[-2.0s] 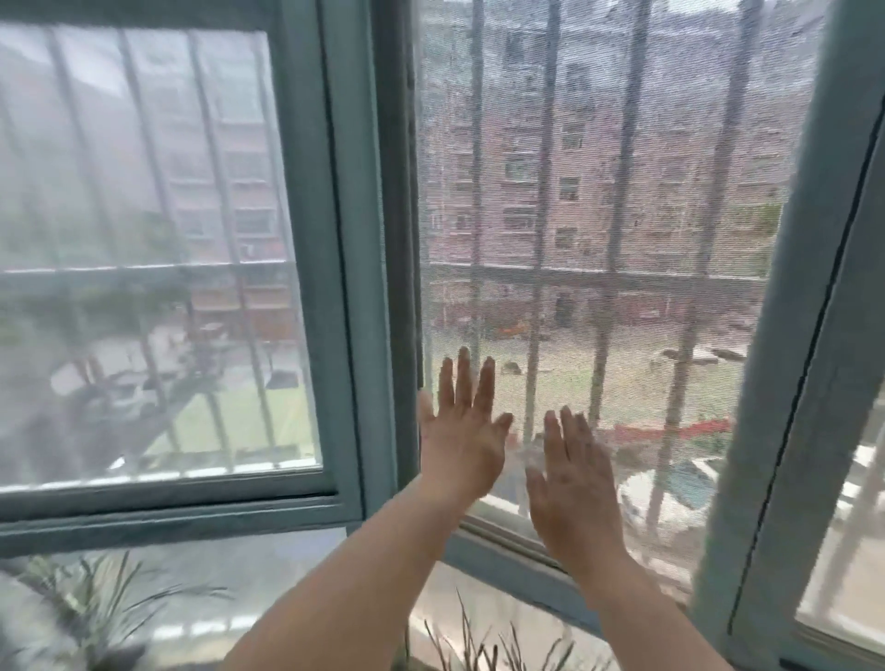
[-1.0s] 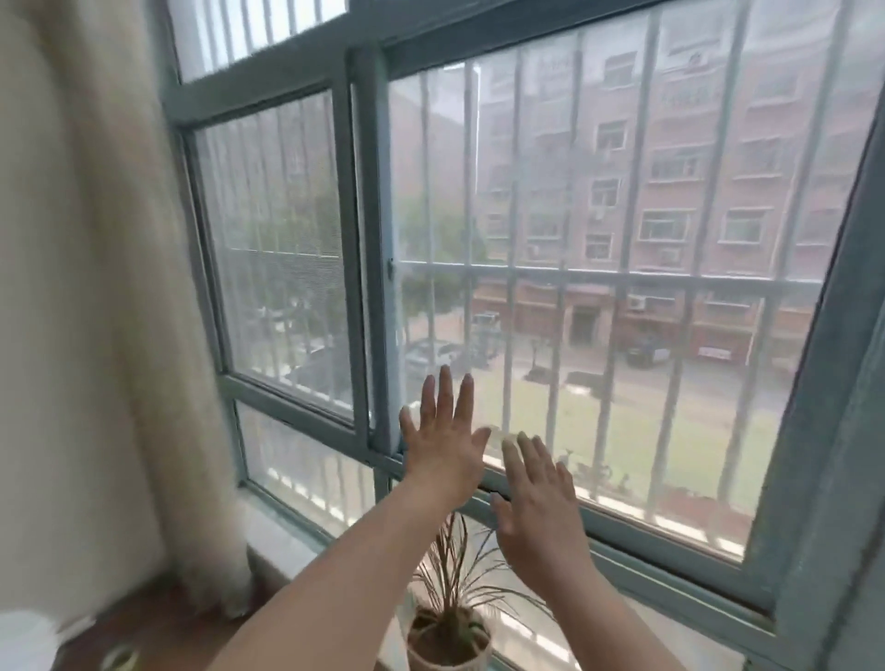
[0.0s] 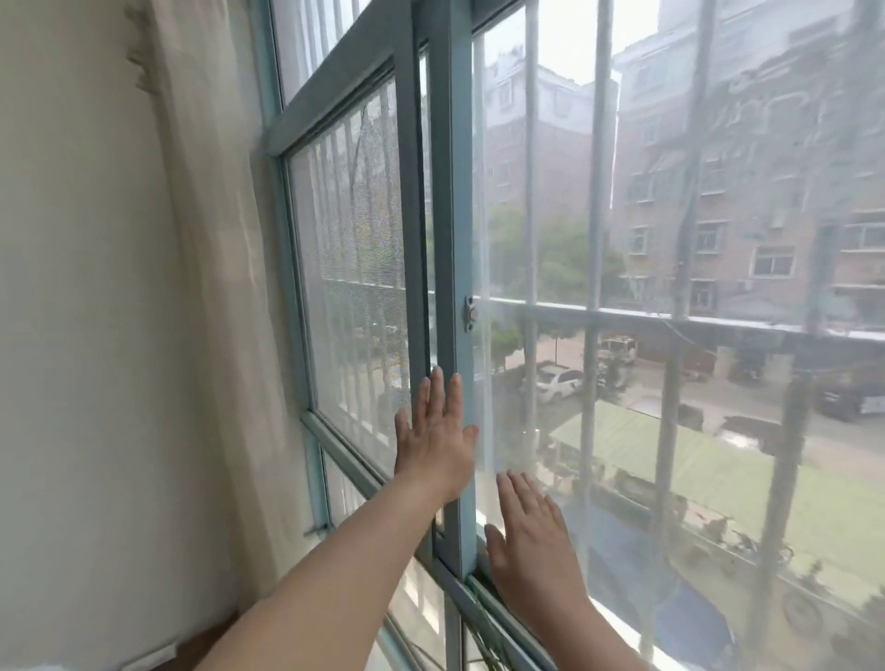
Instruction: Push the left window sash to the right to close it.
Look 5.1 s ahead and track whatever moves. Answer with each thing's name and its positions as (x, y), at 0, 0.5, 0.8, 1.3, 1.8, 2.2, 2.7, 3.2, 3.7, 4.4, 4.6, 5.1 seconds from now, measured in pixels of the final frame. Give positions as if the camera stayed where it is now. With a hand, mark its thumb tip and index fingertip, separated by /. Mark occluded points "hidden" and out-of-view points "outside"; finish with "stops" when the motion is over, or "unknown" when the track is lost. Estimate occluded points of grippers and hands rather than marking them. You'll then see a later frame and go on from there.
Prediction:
wide teal-framed sliding window sash: (636, 318) (636, 318) (636, 318) (627, 292) (631, 302) (660, 290) (687, 311) (723, 291) (734, 320) (696, 307) (718, 312) (684, 287)
left hand: (471, 417)/(452, 370) (445, 307)/(431, 270) (448, 289)/(433, 258) (458, 291)/(438, 257) (462, 292)/(444, 257) (475, 258)/(468, 223) (491, 220)/(481, 173) (489, 193)/(483, 151) (503, 190)/(497, 146) (579, 176)/(570, 120) (614, 167)/(603, 106) (733, 145)/(729, 59)
right hand: (489, 513)/(500, 458) (461, 417)/(476, 383) (450, 404)/(472, 376) (453, 391)/(468, 377) (463, 395)/(474, 383) (463, 410)/(458, 370) (456, 387)/(462, 344) (465, 385)/(472, 344) (482, 390)/(485, 343) (540, 415)/(547, 360) (561, 419)/(571, 365) (633, 448)/(660, 388)

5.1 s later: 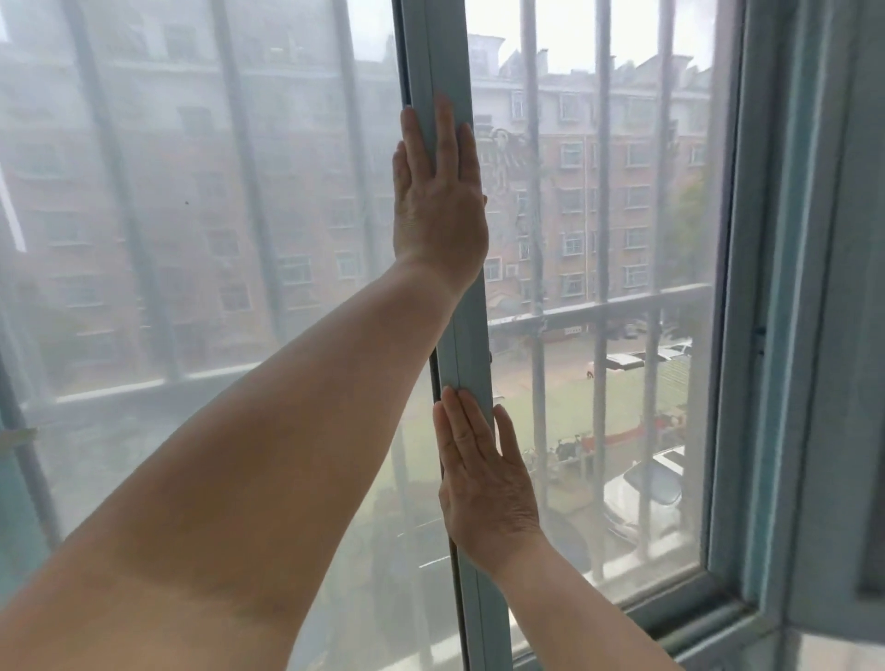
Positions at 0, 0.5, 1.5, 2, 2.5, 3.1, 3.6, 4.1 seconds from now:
wide teal-framed sliding window sash: (318, 318) (334, 300) (341, 288) (412, 260) (503, 263) (561, 252) (589, 241) (600, 241)
left hand: (468, 186)/(458, 113) (508, 183)/(506, 111) (523, 182)/(518, 106) (589, 180)/(595, 108) (676, 176)/(683, 112) (730, 179)/(745, 113) (756, 176)/(773, 113) (769, 173)/(786, 113)
right hand: (451, 471)/(446, 404) (493, 455)/(488, 392) (514, 436)/(506, 376) (579, 419)/(573, 358) (655, 397)/(652, 343) (720, 383)/(708, 330) (737, 379)/(729, 326) (752, 375)/(742, 326)

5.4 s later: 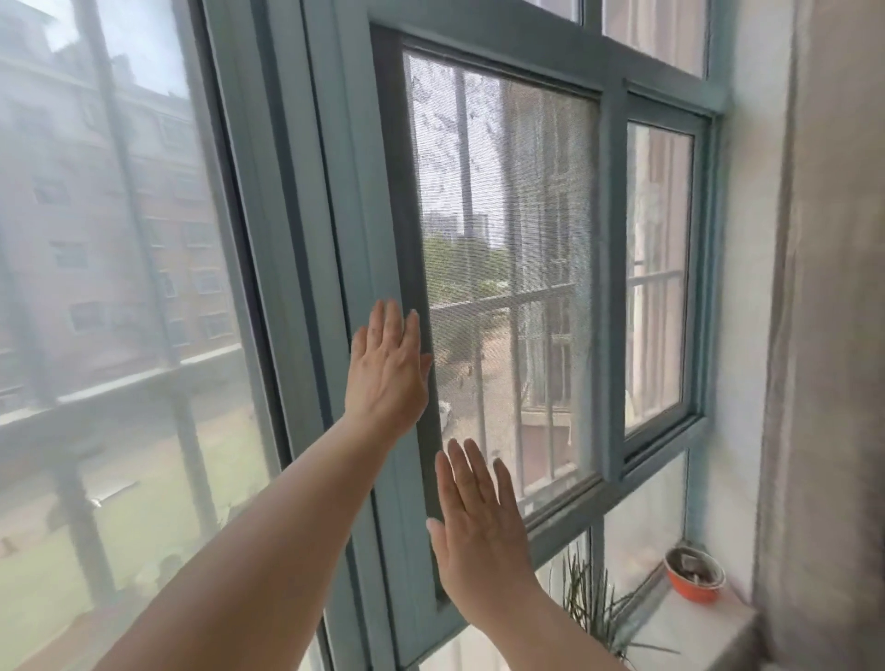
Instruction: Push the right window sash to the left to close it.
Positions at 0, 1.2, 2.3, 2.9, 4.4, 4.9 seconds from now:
teal-framed sliding window sash with decal: (660, 277) (660, 277) (660, 277) (665, 264) (616, 257) (605, 249)
left hand: (426, 347)/(406, 301) (686, 313)/(673, 280) (632, 242)/(636, 213) (623, 233)/(625, 202) (667, 228)/(670, 207) (670, 236)/(680, 212)
right hand: (431, 533)/(447, 467) (707, 412)/(706, 381) (638, 362)/(624, 330) (628, 351)/(609, 346) (672, 324)/(655, 308) (673, 324)/(663, 304)

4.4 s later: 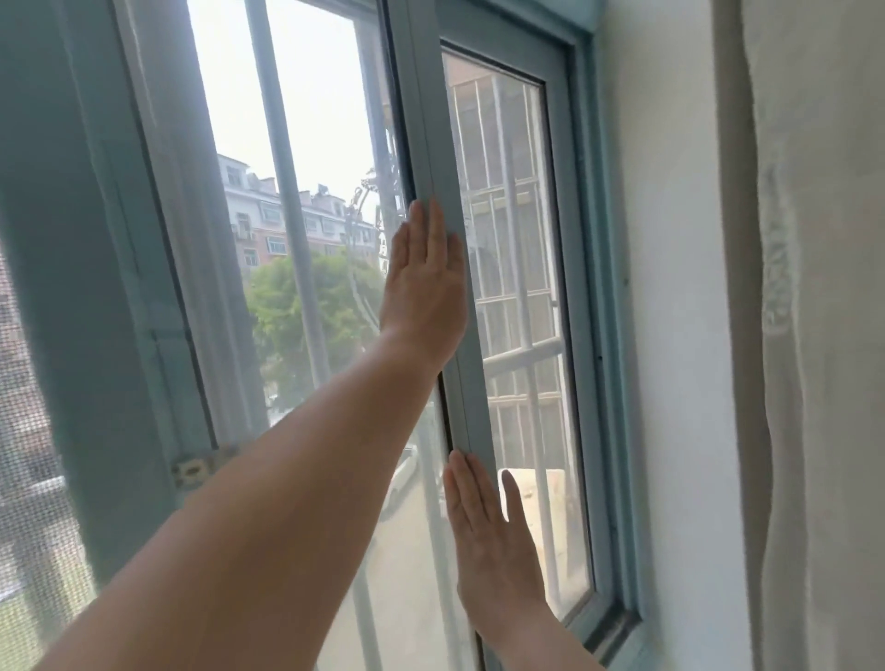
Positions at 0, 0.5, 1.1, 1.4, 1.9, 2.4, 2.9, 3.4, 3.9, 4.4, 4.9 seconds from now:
teal-framed sliding window sash with decal: (373, 339) (359, 319) (363, 322) (373, 328) (385, 333) (410, 324) (399, 341) (404, 338) (430, 318) (429, 313) (447, 321)
left hand: (436, 271)/(448, 214) (469, 289)/(485, 228) (489, 307)/(500, 246) (506, 304)/(518, 245) (533, 326)/(543, 271) (560, 320)/(563, 269) (559, 320)/(564, 269) (560, 321)/(564, 269) (570, 316)/(572, 267) (577, 312)/(578, 267) (590, 309)/(590, 266)
right hand: (486, 529)/(457, 468) (508, 505)/(486, 448) (520, 498)/(491, 446) (540, 493)/(512, 432) (560, 476)/(537, 418) (581, 463)/(550, 413) (581, 465)/(553, 412) (581, 461)/(552, 411) (583, 458)/(563, 403) (589, 468)/(568, 403) (593, 459)/(577, 397)

